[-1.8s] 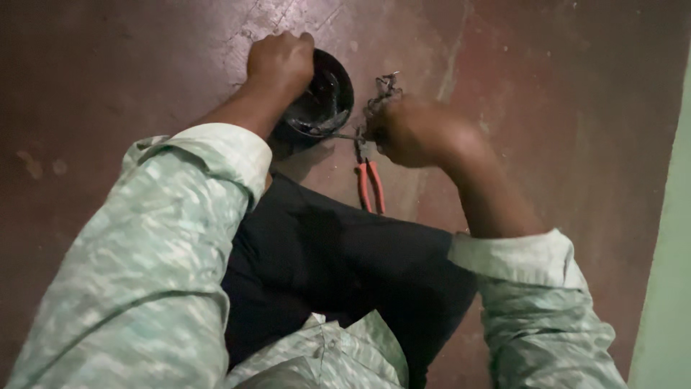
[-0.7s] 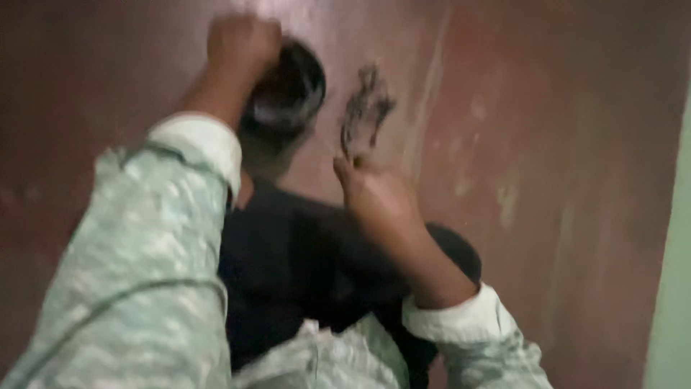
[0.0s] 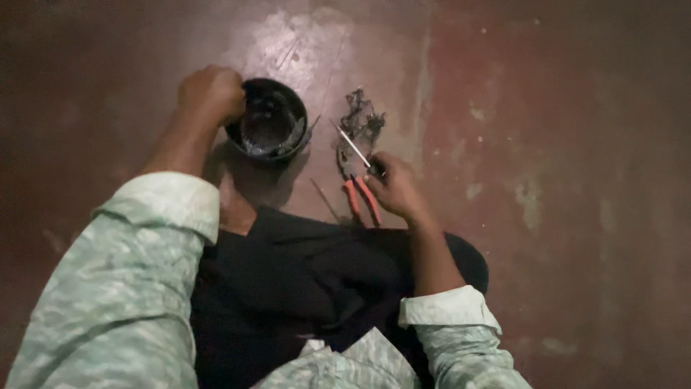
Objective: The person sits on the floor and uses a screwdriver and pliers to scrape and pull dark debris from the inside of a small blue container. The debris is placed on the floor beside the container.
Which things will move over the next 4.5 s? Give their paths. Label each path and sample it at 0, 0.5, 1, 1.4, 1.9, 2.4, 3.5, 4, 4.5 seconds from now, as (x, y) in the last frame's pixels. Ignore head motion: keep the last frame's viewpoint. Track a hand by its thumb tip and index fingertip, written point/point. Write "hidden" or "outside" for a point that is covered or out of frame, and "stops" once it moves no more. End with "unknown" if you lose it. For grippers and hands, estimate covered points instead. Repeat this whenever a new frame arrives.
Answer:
small blue metal container: (267, 119) (277, 121) (263, 119) (263, 123) (265, 125) (266, 112) (267, 104) stops
green-handled screwdriver: (365, 161) (363, 162) (361, 170) (340, 191) (329, 191) (334, 187) stops
left hand: (232, 103)/(236, 96) (273, 97)/(271, 101) (289, 114)/(286, 114) (309, 133)/(304, 130) (303, 139)/(299, 128) (270, 105)/(277, 87) (274, 44)/(268, 57) (262, 32)/(269, 48) (260, 29)/(268, 45)
right hand: (368, 179)/(373, 164) (365, 177)/(370, 165) (365, 184)/(365, 168) (344, 202)/(343, 187) (337, 202)/(335, 190) (342, 200)/(340, 185) (352, 203)/(347, 182) stops

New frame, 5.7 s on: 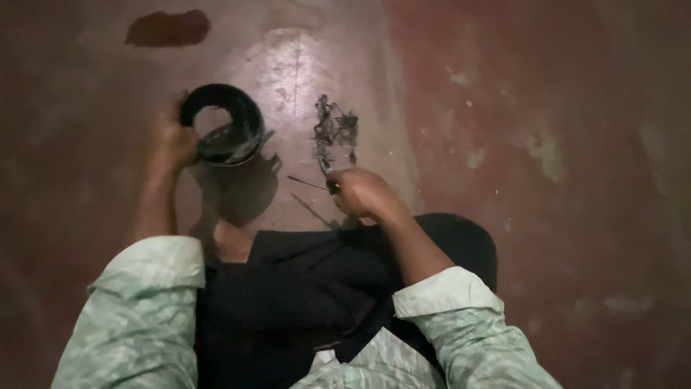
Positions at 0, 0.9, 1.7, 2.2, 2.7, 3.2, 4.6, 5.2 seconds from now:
small blue metal container: (222, 125) (221, 153) (227, 145) (240, 138) (246, 135) stops
green-handled screwdriver: (326, 188) (320, 184) (328, 186) (331, 189) (331, 187) (320, 173) (295, 163) (304, 171)
left hand: (184, 121)/(187, 80) (249, 138)/(249, 143) (229, 132)/(209, 122) (257, 122)/(253, 123) (269, 107)/(246, 103) (248, 106)/(238, 94) (250, 100)/(242, 92) (265, 114)/(254, 106)
right hand: (337, 196)/(331, 186) (332, 193)/(324, 173) (341, 194)/(335, 177) (344, 199)/(340, 184) (345, 195)/(336, 183) (332, 186)/(324, 169) (310, 180)/(302, 168) (314, 181)/(308, 170)

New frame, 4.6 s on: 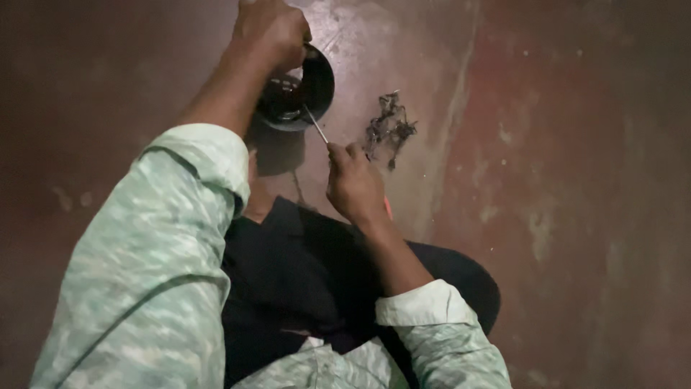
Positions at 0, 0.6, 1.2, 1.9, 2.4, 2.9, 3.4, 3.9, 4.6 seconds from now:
green-handled screwdriver: (326, 142) (327, 151) (321, 155) (318, 163) (322, 169) (327, 143) (321, 152) (364, 161) (387, 150)
left hand: (307, 57)/(302, 44) (315, 78)/(306, 64) (293, 38)/(276, 3) (301, 39)/(291, 23) (300, 41)/(300, 34) (303, 36)/(308, 31) (298, 34)/(298, 26) (283, 30)/(281, 24) (302, 35)/(300, 28)
right hand: (334, 164)/(331, 149) (331, 165)/(330, 152) (319, 169)/(324, 151) (315, 175)/(319, 159) (319, 179)/(323, 160) (339, 182)/(329, 149) (342, 182)/(326, 156) (372, 178)/(377, 165) (378, 180)/(391, 169)

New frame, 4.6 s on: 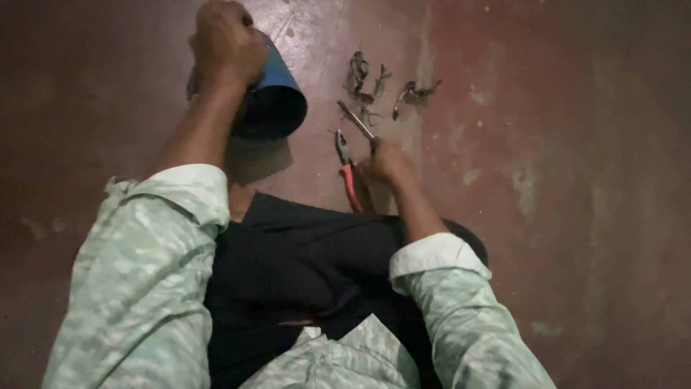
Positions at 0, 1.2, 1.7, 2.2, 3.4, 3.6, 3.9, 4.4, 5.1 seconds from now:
small blue metal container: (255, 86) (267, 90) (264, 89) (260, 88) (263, 86) (262, 87) (263, 85) (261, 75) (258, 69)
red-handled pliers: (350, 171) (302, 156) (300, 145) (296, 165) (296, 145) (293, 147) (292, 141) (295, 137) (282, 139)
left hand: (255, 23)/(251, 15) (285, 34)/(287, 23) unknown
right hand: (361, 162)/(372, 149) (298, 168)/(306, 156) (299, 166)/(305, 155) (297, 193)/(293, 168) (301, 163)/(276, 140) (285, 168)/(272, 149) (279, 168)/(285, 135) (276, 160)/(288, 131) (276, 171)/(275, 147)

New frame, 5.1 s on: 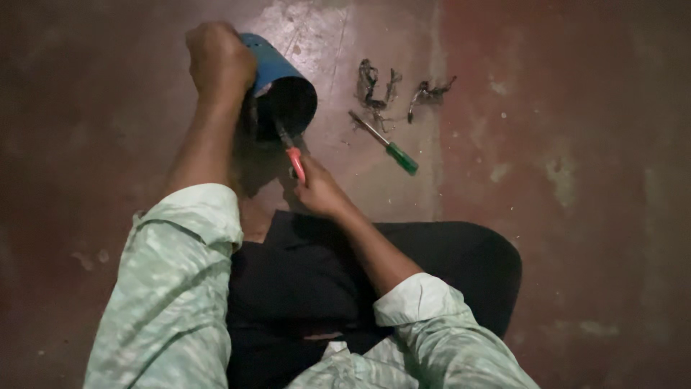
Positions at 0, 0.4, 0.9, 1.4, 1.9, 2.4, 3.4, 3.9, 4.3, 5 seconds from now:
red-handled pliers: (294, 158) (301, 167) (303, 169) (313, 163) (307, 169) (291, 164) (288, 170) (292, 166) (302, 186) (354, 191)
left hand: (234, 38)/(238, 38) (248, 37)/(253, 36) (253, 43)/(257, 41) (252, 49)/(250, 45) (254, 56)/(251, 49) (258, 57)/(257, 51) (258, 59)/(255, 53) (260, 55)/(257, 49) (257, 56)/(258, 49) (273, 74)/(266, 57)
right hand: (298, 183)/(295, 160) (306, 192)/(303, 171) (323, 190)/(299, 165) (320, 181)/(307, 160) (331, 186)/(300, 167) (314, 179)/(276, 165) (317, 188)/(277, 171) (319, 184)/(277, 164) (313, 202)/(299, 192) (376, 226)/(353, 199)

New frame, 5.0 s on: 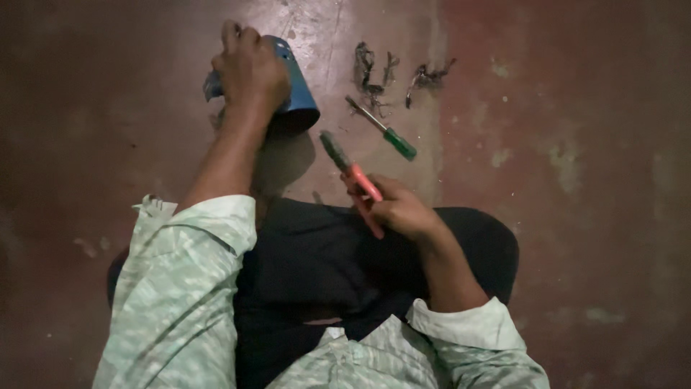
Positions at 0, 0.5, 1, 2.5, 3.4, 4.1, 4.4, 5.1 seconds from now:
small blue metal container: (275, 86) (259, 92) (248, 92) (280, 83) (278, 121) (292, 124) (292, 123) (299, 124)
red-handled pliers: (354, 179) (357, 153) (356, 147) (345, 171) (335, 187) (327, 179) (334, 172) (354, 176)
left hand: (271, 63)/(264, 45) (262, 87)/(245, 53) (216, 113)/(205, 74) (275, 77)/(282, 30) (286, 104)/(274, 78) (307, 110)/(293, 88) (306, 109)/(290, 86) (319, 107)/(303, 78)
right hand: (376, 215)/(353, 188) (373, 191)/(354, 160) (365, 184)/(348, 155) (363, 205)/(344, 175) (360, 214)/(334, 187) (359, 203)/(319, 175) (364, 200)/(324, 172) (372, 205)/(357, 189)

